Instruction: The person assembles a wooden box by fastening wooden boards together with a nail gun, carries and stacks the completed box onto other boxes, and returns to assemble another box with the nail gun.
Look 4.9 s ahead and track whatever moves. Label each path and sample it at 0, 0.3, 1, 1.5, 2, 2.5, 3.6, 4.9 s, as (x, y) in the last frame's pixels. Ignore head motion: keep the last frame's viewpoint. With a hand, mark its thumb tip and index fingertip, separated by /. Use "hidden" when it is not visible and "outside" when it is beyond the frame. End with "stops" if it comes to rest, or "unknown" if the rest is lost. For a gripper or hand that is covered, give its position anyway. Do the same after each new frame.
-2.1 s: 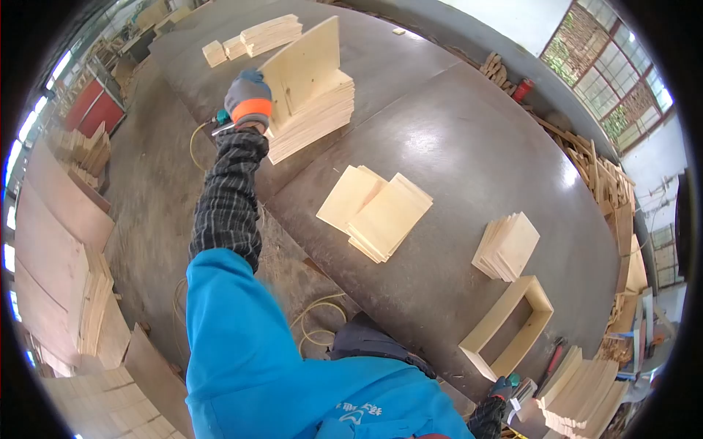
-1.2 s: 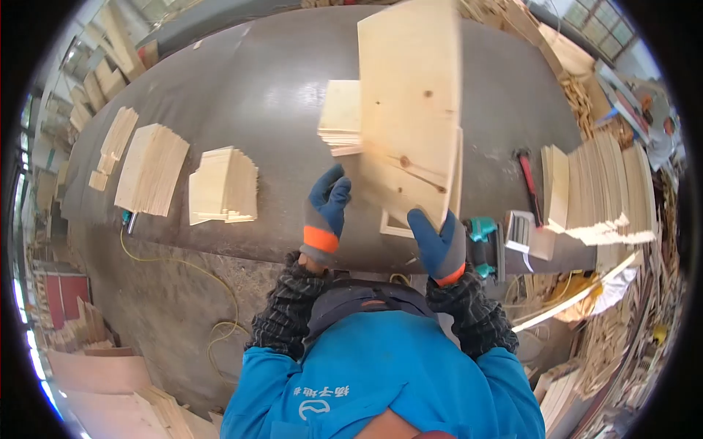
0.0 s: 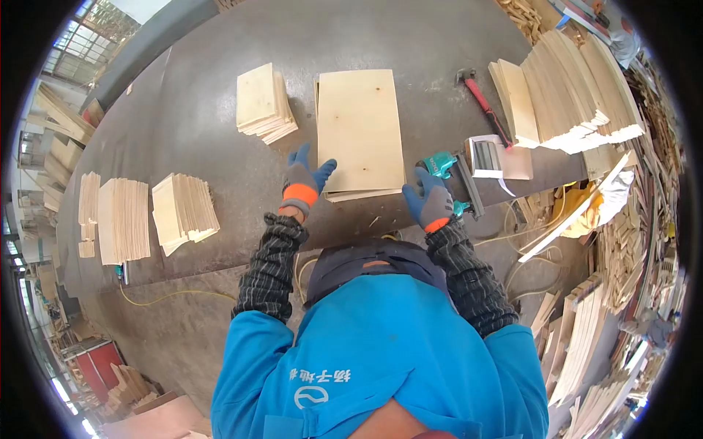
plywood panel: (359, 131) (360, 131) (356, 132) (362, 143) (360, 140) (363, 139) (364, 114) (368, 111)
wooden box frame: (360, 195) (358, 194) hidden hidden hidden hidden (366, 150) (403, 145)
left hand: (330, 162)/(305, 147) (340, 190)/(321, 167) (334, 200)/(327, 179) (299, 190)/(302, 168) (337, 220)/(318, 202) (350, 210)/(336, 192) (309, 147)/(300, 137) (392, 142)/(393, 129)
right hand: (405, 190)/(420, 170) (396, 196)/(407, 168) (399, 189)/(399, 168) (360, 221)/(362, 200) (442, 139)/(450, 117) (440, 132)/(437, 115) (433, 144)/(433, 130) (439, 145)/(436, 128)

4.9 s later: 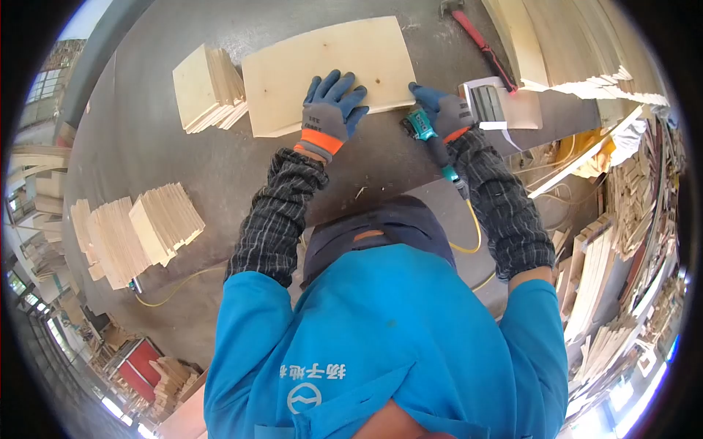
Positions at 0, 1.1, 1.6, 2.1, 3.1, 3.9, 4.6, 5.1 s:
plywood panel: (327, 72) (325, 73) (321, 76) (321, 76) (312, 77) (307, 76) (297, 75) (293, 73)
wooden box frame: (379, 110) hidden hidden hidden (319, 119) (319, 119) (250, 104) (249, 103)
teal pneumatic nail gun: (429, 138) (456, 120) (447, 110) (448, 111) (433, 143) (421, 145) (297, 134) (290, 136)
left hand: (364, 108)/(362, 91) (368, 105)/(360, 91) (367, 104)/(358, 90) (367, 106)/(357, 91) (266, 139)/(251, 129) (272, 137)/(265, 132) stops
right hand: (425, 102)/(420, 81) (451, 141)/(446, 138) (441, 123)/(436, 123) (440, 122)/(435, 121) (430, 158)/(439, 128) (410, 178)/(418, 168) (280, 163)/(294, 156) (275, 160)/(285, 158)

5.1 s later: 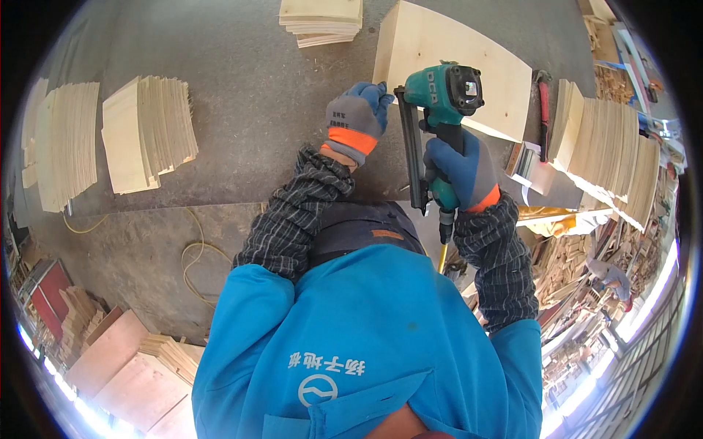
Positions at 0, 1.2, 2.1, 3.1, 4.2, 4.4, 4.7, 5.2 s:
plywood panel: (464, 63) (475, 79) (468, 72) (468, 70) (467, 74) stops
wooden box frame: (387, 46) (486, 129) hidden (395, 31) (440, 113) (442, 114) (444, 114) (452, 118)
teal pneumatic nail gun: (439, 121) (516, 193) (496, 148) (471, 137) (509, 157) (511, 159) (512, 159) (529, 169)
left hand: (389, 97)/(382, 90) (451, 110)/(465, 95) (440, 109)/(462, 92) (394, 99)/(414, 76) stops
right hand: (435, 143)/(428, 141) (508, 206)/(501, 206) (488, 166)/(481, 168) (464, 155)/(455, 157) (502, 170)/(493, 169) (504, 173)/(495, 166) (505, 171)/(496, 166) (524, 180)/(515, 183)

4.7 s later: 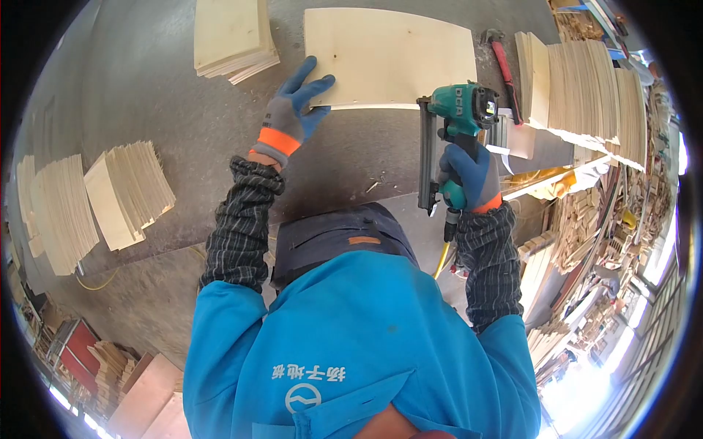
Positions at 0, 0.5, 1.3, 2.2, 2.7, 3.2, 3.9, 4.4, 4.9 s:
plywood panel: (391, 59) (393, 61) (394, 62) (399, 62) (407, 85) (403, 104) (427, 60) (430, 62) (425, 72)
wooden box frame: (376, 106) (387, 108) (392, 107) (401, 107) hidden hidden hidden (427, 123) (400, 89)
teal pneumatic nail gun: (457, 132) (485, 137) (510, 140) (528, 151) (506, 189) (463, 178) (545, 149) (497, 152) (513, 162)
left hand: (326, 107)/(332, 81) (326, 108)/(331, 82) (327, 108)/(332, 80) (327, 108)/(333, 80) (343, 119)/(326, 86) (331, 120)/(320, 81) (387, 121)/(385, 91) (386, 116)/(388, 91) (387, 119)/(388, 97)
right hand: (451, 147)/(444, 144) (478, 151)/(470, 157) (496, 150)/(487, 146) (513, 159)/(507, 168) (487, 192)/(483, 193) (441, 187)/(439, 180) (513, 151)/(512, 141) (473, 166)/(482, 157) (484, 177)/(483, 170)

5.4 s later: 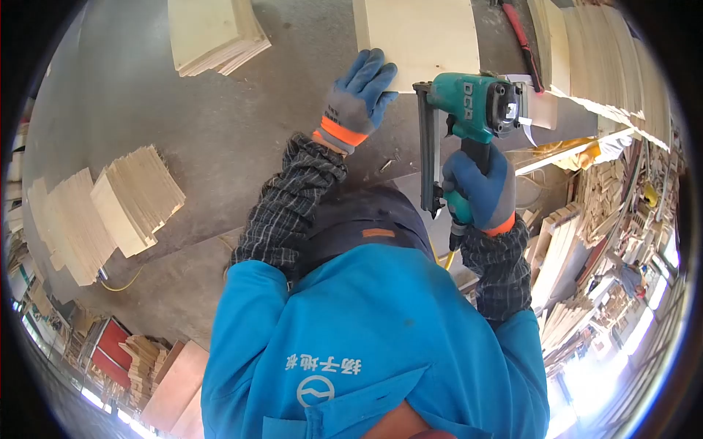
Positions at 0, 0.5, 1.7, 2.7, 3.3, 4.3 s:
plywood panel: (422, 37) (420, 42) (427, 47) (426, 53) (424, 55) (426, 44)
wooden box frame: (361, 26) (360, 28) (367, 27) (419, 86) hidden (364, 18)
teal pneumatic nail gun: (466, 127) (445, 136) (446, 155) (464, 123) stops
left hand: (391, 91)/(393, 71) (391, 90)/(393, 70) (384, 87)/(396, 64) (379, 86)/(396, 62) (374, 83)/(396, 52) (381, 83)/(395, 63)
right hand: (457, 155)/(452, 152) (436, 159)/(434, 161) (437, 170)/(430, 176) (448, 107)/(473, 80) (394, 81)/(399, 44) (495, 126)/(514, 120)

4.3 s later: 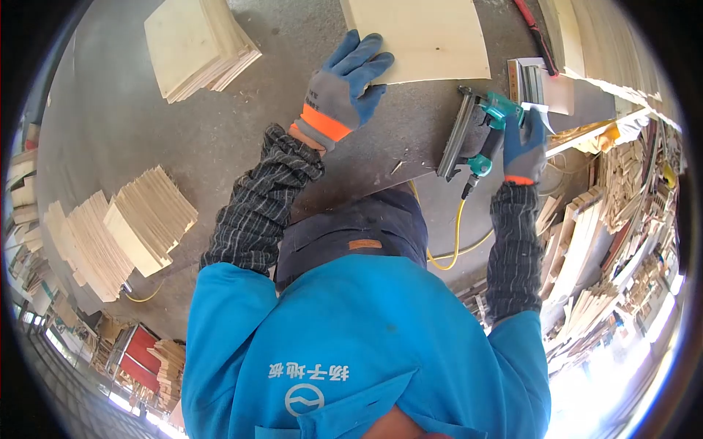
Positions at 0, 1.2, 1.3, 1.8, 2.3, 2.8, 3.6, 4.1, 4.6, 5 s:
plywood panel: (422, 35) (408, 20) (407, 19) (403, 17) (405, 21) (407, 22) (409, 23) (412, 23) (411, 23) (412, 1)
teal pneumatic nail gun: (483, 132) (438, 118) (433, 112) (427, 108) (456, 112) (466, 113) (505, 118) (513, 116) (529, 123) (530, 163)
right hand: (509, 118)/(528, 109) (440, 150)/(432, 137) (433, 144)/(427, 122) (428, 135)/(424, 118) (454, 137)/(449, 122) (461, 132)/(457, 121) (501, 130)/(494, 121) (510, 127)/(500, 118) (527, 133)/(517, 125) (520, 172)/(513, 172)

